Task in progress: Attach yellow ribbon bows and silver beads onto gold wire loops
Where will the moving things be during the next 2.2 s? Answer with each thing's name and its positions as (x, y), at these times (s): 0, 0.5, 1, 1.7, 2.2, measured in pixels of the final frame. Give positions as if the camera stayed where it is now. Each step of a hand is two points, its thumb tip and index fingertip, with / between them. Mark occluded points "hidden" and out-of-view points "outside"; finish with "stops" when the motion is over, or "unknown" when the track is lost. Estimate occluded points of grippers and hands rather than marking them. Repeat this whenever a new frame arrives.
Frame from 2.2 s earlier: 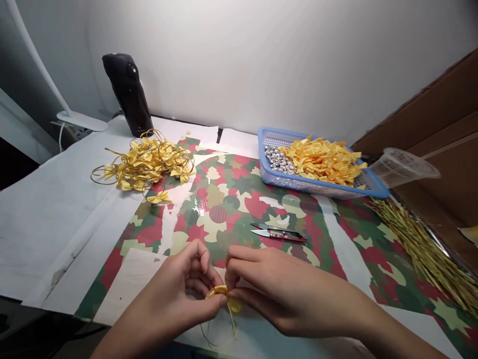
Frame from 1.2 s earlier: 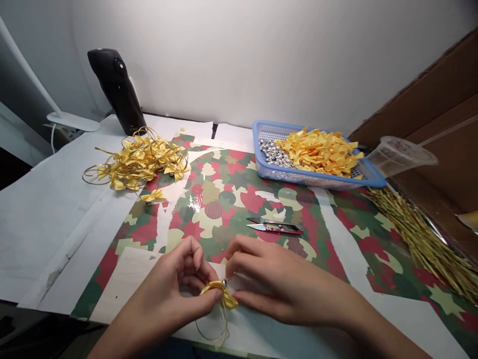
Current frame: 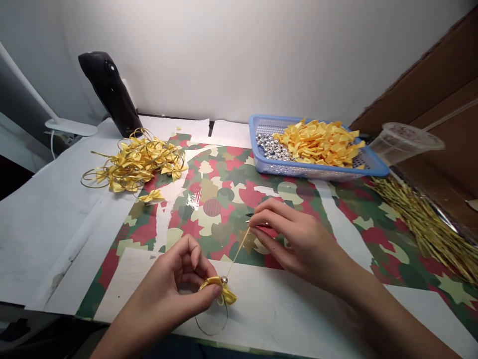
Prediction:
yellow bow with silver bead and gold loop: (221, 289) (220, 290) (220, 288) (218, 283) (220, 275)
yellow thread with needle: (238, 252) (250, 241) (254, 237) (258, 233) (329, 309)
left hand: (223, 283)/(192, 272) (222, 284)/(192, 273) (218, 284)/(191, 273) (217, 279)/(195, 267) (218, 264)/(201, 261)
right hand: (259, 226)/(253, 235) (279, 202)/(276, 209) (286, 198)/(284, 207) (293, 196)/(291, 205) unknown

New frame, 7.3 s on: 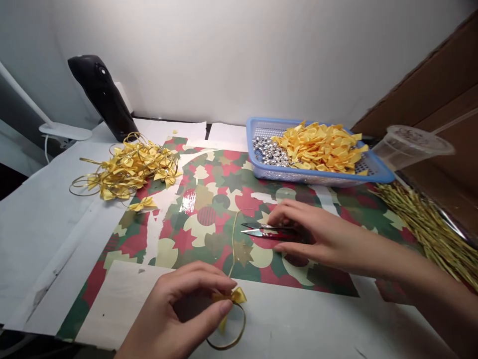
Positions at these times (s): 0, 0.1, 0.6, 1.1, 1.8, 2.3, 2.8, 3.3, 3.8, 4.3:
yellow bow with silver bead and gold loop: (230, 300) (230, 295) (234, 290) (234, 288) (234, 289) stops
red-handled thread snips: (273, 232) (273, 236) (273, 245) (280, 267) (265, 278) (267, 281) (267, 289) stops
left hand: (227, 296)/(239, 294) (229, 300)/(239, 290) (231, 288)/(248, 265) (231, 284)/(250, 259) (227, 290)/(250, 261) (226, 290)/(248, 262) (223, 287)/(246, 262) stops
right hand: (271, 239)/(274, 235) (280, 237)/(282, 241) (279, 253)/(269, 250) (281, 261)/(280, 278) (258, 270)/(264, 288) (256, 274)/(265, 288) (257, 283)/(265, 298) (255, 283)/(266, 300) stops

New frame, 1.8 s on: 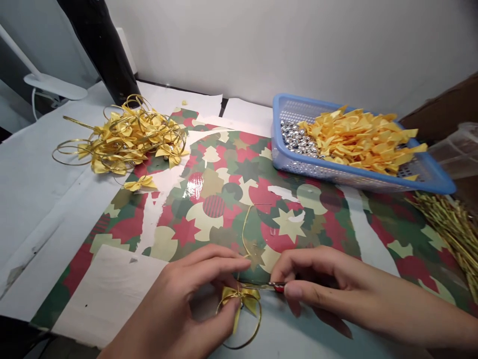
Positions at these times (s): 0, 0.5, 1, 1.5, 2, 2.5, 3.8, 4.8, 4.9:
yellow bow with silver bead and gold loop: (240, 298) (240, 299) (238, 300) (238, 299) (237, 298) (237, 298) (219, 312) (204, 323) (199, 335)
red-handled thread snips: (278, 287) (278, 290) (277, 298) (274, 298) (273, 296) (272, 296) (302, 241) (298, 236) (298, 236)
left hand: (230, 295)/(265, 267) (229, 294)/(261, 268) (226, 290)/(258, 268) (224, 291)/(259, 268) (227, 289)/(259, 267) (227, 289)/(258, 265) (211, 301)/(220, 288) (200, 293)/(207, 275) (188, 286)/(203, 271)
right hand: (276, 282)/(275, 298) (272, 286)/(275, 298) (269, 295)/(273, 308) (267, 295)/(275, 311) (266, 293)/(274, 311) (264, 295)/(275, 311) (304, 249)/(294, 233) (212, 355)/outside (219, 358)/outside

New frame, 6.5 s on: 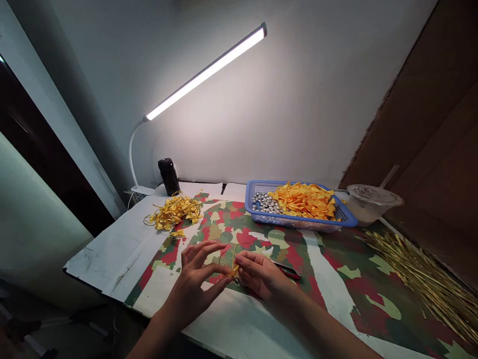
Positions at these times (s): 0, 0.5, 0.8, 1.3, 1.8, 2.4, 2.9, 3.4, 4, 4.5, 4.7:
yellow bow with silver bead and gold loop: (234, 272) (168, 189) hidden hidden hidden hidden hidden hidden hidden hidden hidden
yellow ribbon bow: hidden hidden hidden hidden hidden (269, 188) (241, 234) (234, 262) (236, 274) (238, 272) (239, 262)
left hand: (227, 273)/(231, 278) (167, 182)/(164, 177) (169, 170)/(164, 164) (267, 191)/(268, 187) (291, 194)/(290, 190) (268, 192)/(271, 193) (236, 239)/(233, 247) (234, 265)/(233, 261) (234, 280)/(231, 272) (239, 274)/(230, 271) (241, 259)/(231, 258)
right hand: (237, 258)/(240, 265) (242, 247)/(238, 247) (244, 244)/(239, 246) (243, 237)/(238, 245) (243, 236)/(238, 245) (274, 213)/(258, 222) (245, 235)/(246, 235) (235, 261)/(242, 264) (245, 277)/(245, 278) (239, 279)/(248, 279) (239, 266)/(248, 267)

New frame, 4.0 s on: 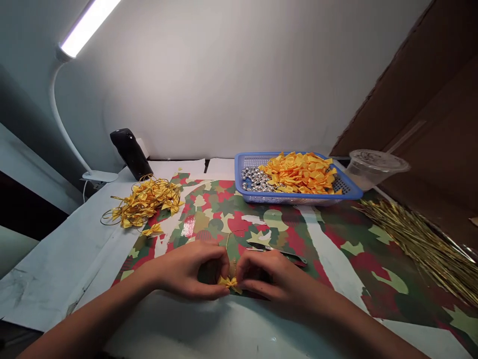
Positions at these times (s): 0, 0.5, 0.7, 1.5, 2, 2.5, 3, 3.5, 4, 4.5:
yellow ribbon bow: (230, 284) (234, 282) (234, 272) (236, 290) (239, 320) (238, 336) (240, 340) (242, 347) (242, 347) (239, 288)
left hand: (229, 293)/(224, 283) (235, 288)/(222, 284) (237, 268)/(222, 265) (231, 289)/(227, 289) (232, 329)/(226, 320) (245, 328)/(224, 323) outside/(220, 324) outside/(220, 331) outside/(219, 330) (241, 285)/(226, 275)
right hand: (241, 283)/(243, 288) (235, 293)/(247, 289) (236, 279)/(246, 274) (236, 302)/(248, 294) (242, 321)/(251, 319) (243, 324)/(252, 320) (254, 342)/(262, 331) (267, 358)/(269, 345) (262, 350)/(262, 337) (250, 294)/(256, 289)

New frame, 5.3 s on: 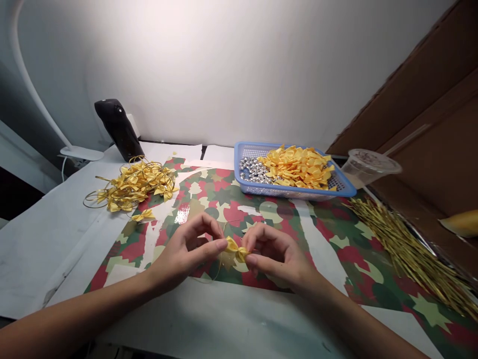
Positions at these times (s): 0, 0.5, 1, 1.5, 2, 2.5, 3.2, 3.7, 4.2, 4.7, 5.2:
yellow thread with needle: (218, 269) (218, 269) (218, 269) (218, 269) (218, 269) (218, 269) (212, 244) (181, 246) (200, 230) (193, 242) (192, 225)
yellow ribbon bow: (237, 250) (235, 247) (234, 245) (232, 246) (218, 221) (204, 224) (180, 235) stops
left hand: (230, 238)/(218, 241) (235, 238)/(218, 250) (236, 246)/(212, 253) (233, 244)/(212, 247) (216, 217)/(204, 215) (204, 217)/(209, 211) (192, 213)/(199, 209) (197, 220)/(203, 220) (209, 235)/(213, 247) (203, 233)/(196, 239) (194, 209)/(198, 222)
right hand: (245, 257)/(250, 254) (244, 254)/(253, 255) (242, 252)/(253, 254) (238, 258)/(246, 257) (246, 232)/(247, 234) (236, 255)/(230, 258) (209, 281)/(195, 288) (193, 223)/(206, 231) (197, 217)/(208, 222) (201, 219)/(208, 208) (204, 219)/(205, 220)

